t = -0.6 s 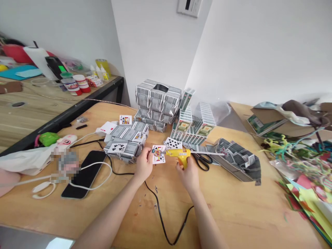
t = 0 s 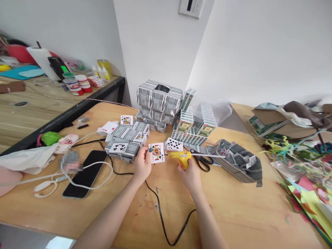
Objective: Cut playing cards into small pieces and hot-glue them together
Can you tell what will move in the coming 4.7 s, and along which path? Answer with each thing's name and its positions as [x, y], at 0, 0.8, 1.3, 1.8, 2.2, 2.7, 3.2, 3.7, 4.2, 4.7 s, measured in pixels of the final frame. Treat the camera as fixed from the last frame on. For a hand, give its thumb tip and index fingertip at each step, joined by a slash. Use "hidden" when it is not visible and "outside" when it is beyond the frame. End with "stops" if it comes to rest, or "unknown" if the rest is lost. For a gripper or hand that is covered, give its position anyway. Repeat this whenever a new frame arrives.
king playing card: [157, 153] [139, 146] [139, 145] [154, 152] [161, 158] [163, 161] [165, 164] [165, 172] [165, 175] [168, 176]
small cut card piece: hidden [152, 156] [152, 155] [171, 155] [171, 157] [169, 159] [172, 161] [172, 164] [172, 166] [176, 164]
left hand: [149, 151]/[150, 151] [130, 149]/[129, 148] [130, 148]/[129, 147] [146, 152]/[146, 149] [155, 155]/[156, 154] [157, 156]/[159, 155] [158, 152]/[163, 158] [167, 168]/[165, 162] [168, 170]/[166, 171] [170, 170]/[168, 171]
right hand: [181, 166]/[183, 166] [149, 167]/[146, 157] [149, 165]/[145, 162] [176, 156]/[175, 154] [176, 159]/[177, 163] [174, 160]/[178, 167] [175, 161]/[180, 169] [172, 165]/[172, 170] [171, 165]/[170, 170] [182, 158]/[177, 167]

